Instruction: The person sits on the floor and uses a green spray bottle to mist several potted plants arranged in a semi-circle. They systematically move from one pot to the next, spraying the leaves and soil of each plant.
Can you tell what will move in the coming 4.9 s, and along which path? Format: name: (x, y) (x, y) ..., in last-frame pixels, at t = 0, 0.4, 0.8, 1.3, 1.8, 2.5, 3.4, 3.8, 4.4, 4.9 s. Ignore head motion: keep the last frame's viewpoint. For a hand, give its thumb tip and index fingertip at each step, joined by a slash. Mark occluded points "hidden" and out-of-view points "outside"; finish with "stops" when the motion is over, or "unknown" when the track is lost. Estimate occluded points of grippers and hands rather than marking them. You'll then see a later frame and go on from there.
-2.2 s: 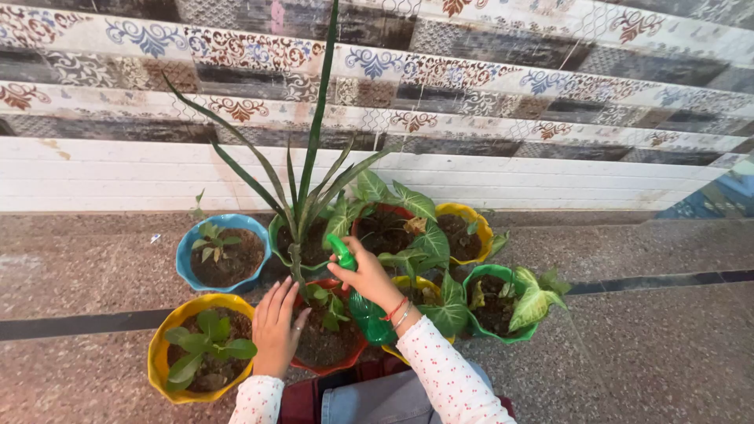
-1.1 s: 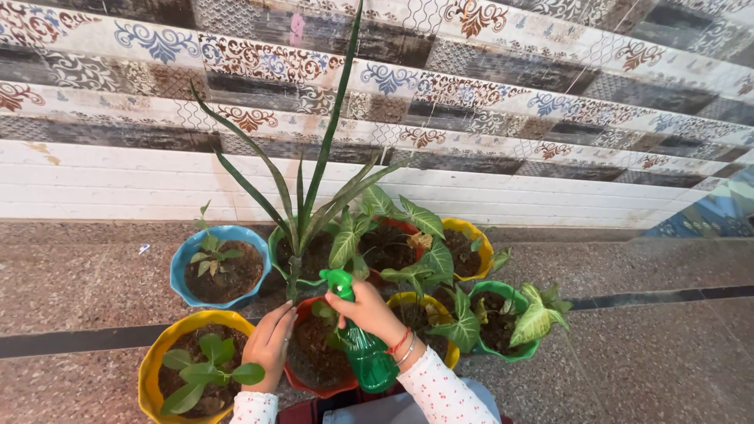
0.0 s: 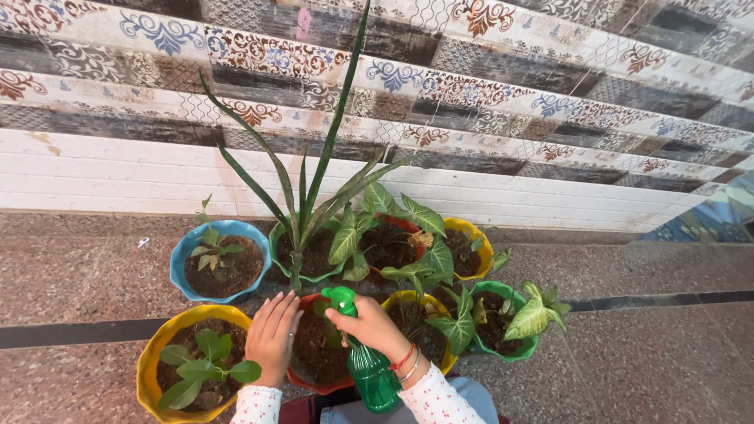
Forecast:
green spray bottle: (364, 357) (363, 355) (374, 307) (347, 344) (348, 352) (354, 340) (346, 311) (347, 309) (346, 306) (350, 300)
right hand: (328, 314)/(323, 297) (327, 309)/(323, 301) (362, 261)/(357, 251) (308, 303)/(309, 302) (308, 312)/(307, 301) (321, 292)/(328, 297) (326, 267)/(332, 260) (329, 264)/(333, 262) (335, 263)/(336, 262) (345, 261)/(348, 258)

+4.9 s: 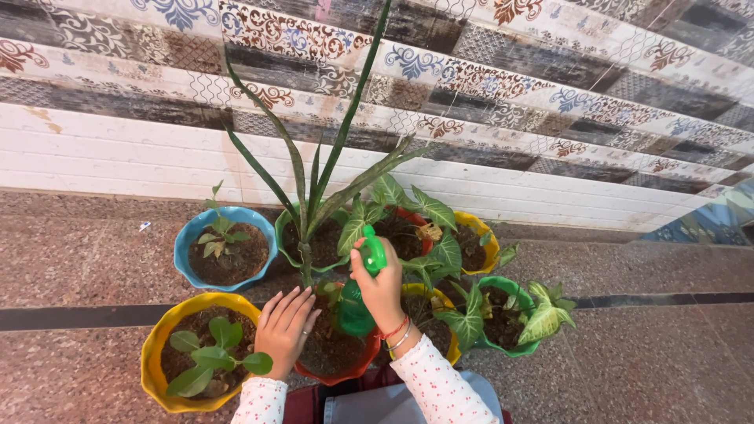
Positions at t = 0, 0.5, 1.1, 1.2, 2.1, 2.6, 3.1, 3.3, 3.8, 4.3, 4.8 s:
green spray bottle: (359, 292) (361, 292) (359, 321) (358, 324) (353, 340) (350, 350) (350, 359) (351, 365) (348, 372) (314, 342) (284, 327)
left hand: (315, 310)/(311, 295) (313, 309)/(310, 293) (314, 311)/(311, 294) (315, 311)/(311, 295) (313, 310)/(306, 289) (311, 311)/(300, 285) (308, 308)/(301, 288) (305, 305)/(299, 288) (299, 302)/(292, 287) (269, 298)/(257, 276) (221, 298)/(215, 272)
right hand: (355, 253)/(358, 250) (356, 245)/(360, 250) (336, 273)/(336, 270) (338, 275)/(337, 269) (331, 294)/(333, 290) (329, 301)/(330, 286) (327, 314)/(329, 295) (324, 319)/(323, 304) (320, 326)/(321, 314) (286, 308)/(290, 298) (247, 291)/(251, 280)

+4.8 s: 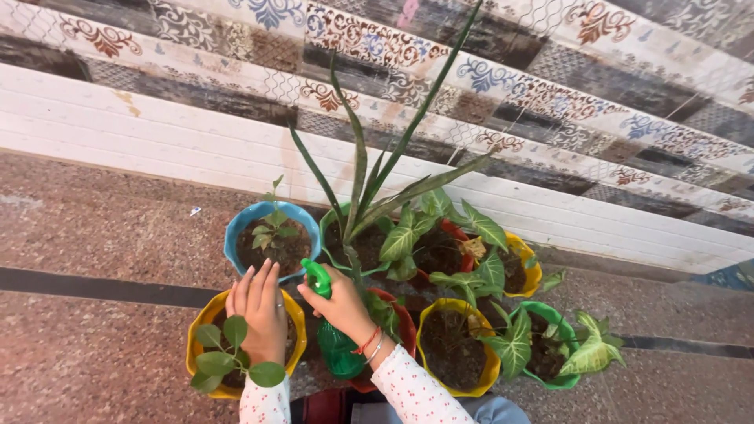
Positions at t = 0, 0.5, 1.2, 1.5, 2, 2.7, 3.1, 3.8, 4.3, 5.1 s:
left hand: (275, 291)/(274, 265) (272, 284)/(267, 265) (275, 284)/(270, 266) (275, 284)/(269, 267) (274, 283)/(269, 269) (275, 285)/(256, 265) (287, 288)/(275, 263) (286, 289)/(273, 265) (286, 290)/(273, 267) (305, 301)/(302, 268)
right hand: (302, 288)/(305, 277) (306, 283)/(310, 283) (307, 281)/(309, 268) (306, 281)/(310, 269) (306, 282)/(309, 273) (308, 285)/(311, 280) (311, 285)/(313, 281) (313, 287)/(317, 281) (311, 288)/(317, 290) (312, 300)/(320, 293)

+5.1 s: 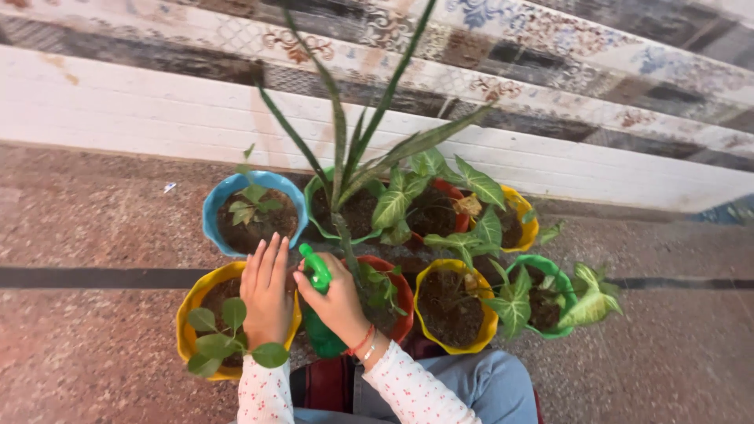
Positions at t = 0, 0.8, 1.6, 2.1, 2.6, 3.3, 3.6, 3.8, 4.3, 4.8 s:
green spray bottle: (317, 309) (432, 312) (420, 333) (408, 358) (433, 385) (446, 399) (441, 400) (436, 401) (437, 395) (432, 387)
left hand: (290, 274)/(284, 240) (372, 291)/(365, 262) (366, 285)/(355, 260) (363, 286)/(351, 270) (366, 286)/(354, 262) (396, 309)/(402, 298) (385, 303)/(389, 290) (377, 299)/(383, 284) (365, 290)/(370, 281) (359, 288)/(363, 280)
right hand: (297, 273)/(304, 265) (420, 265)/(423, 251) (405, 287)/(404, 285) (380, 320)/(382, 300) (408, 340)/(413, 339) (424, 361)/(430, 353) (420, 357)/(429, 351) (417, 360)/(424, 363) (417, 357)/(425, 353) (408, 349)/(420, 343)

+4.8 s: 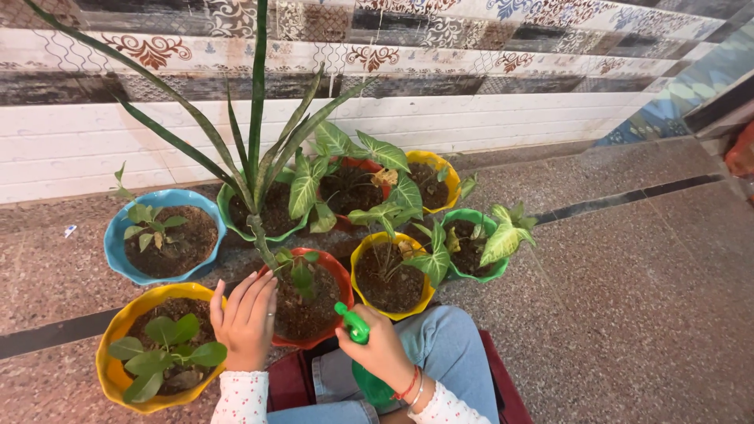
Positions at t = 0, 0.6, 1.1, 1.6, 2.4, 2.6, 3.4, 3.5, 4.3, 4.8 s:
green spray bottle: (368, 362) (362, 359) (365, 360) (367, 364) (362, 365) (359, 364) (344, 344) (345, 343) (355, 353) (356, 362)
right hand: (337, 333)/(348, 323) (331, 331)/(334, 317) (335, 331)/(343, 319) (340, 338)/(339, 319) (330, 338)/(333, 321) (327, 339)/(330, 320) (310, 311)/(319, 302) (312, 308)/(317, 299) (323, 322)/(329, 311) (322, 347)/(323, 320)

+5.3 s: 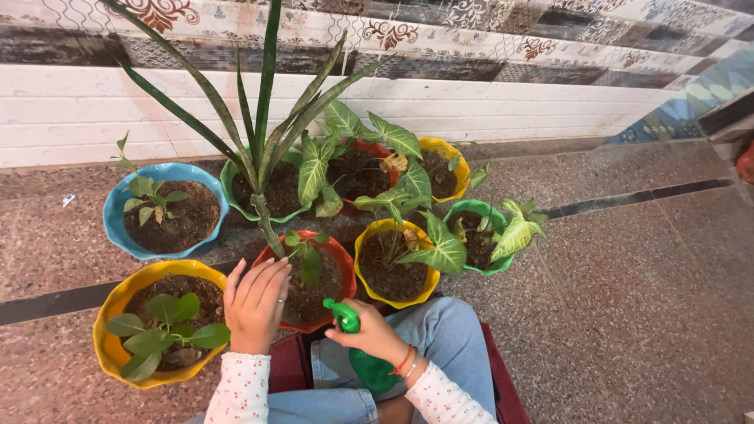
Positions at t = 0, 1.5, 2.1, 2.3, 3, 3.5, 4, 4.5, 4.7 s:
green spray bottle: (362, 350) (458, 319) (454, 326) (448, 330) (462, 327) (459, 326) (458, 327) (464, 328) (467, 328)
left hand: (285, 277)/(286, 265) (267, 278)/(272, 265) (373, 291)/(387, 272) (396, 268)/(417, 248) (391, 260)/(409, 241) (389, 261)/(403, 243) (394, 266)/(405, 246) (385, 262)/(401, 244) (381, 259)/(391, 243)
right hand: (328, 336)/(336, 324) (438, 284)/(444, 275) (431, 294)/(438, 286) (423, 299)/(435, 296) (438, 296)/(444, 284) (437, 294)/(441, 281) (432, 295)/(435, 274) (442, 300)/(445, 278) (446, 299)/(447, 290)

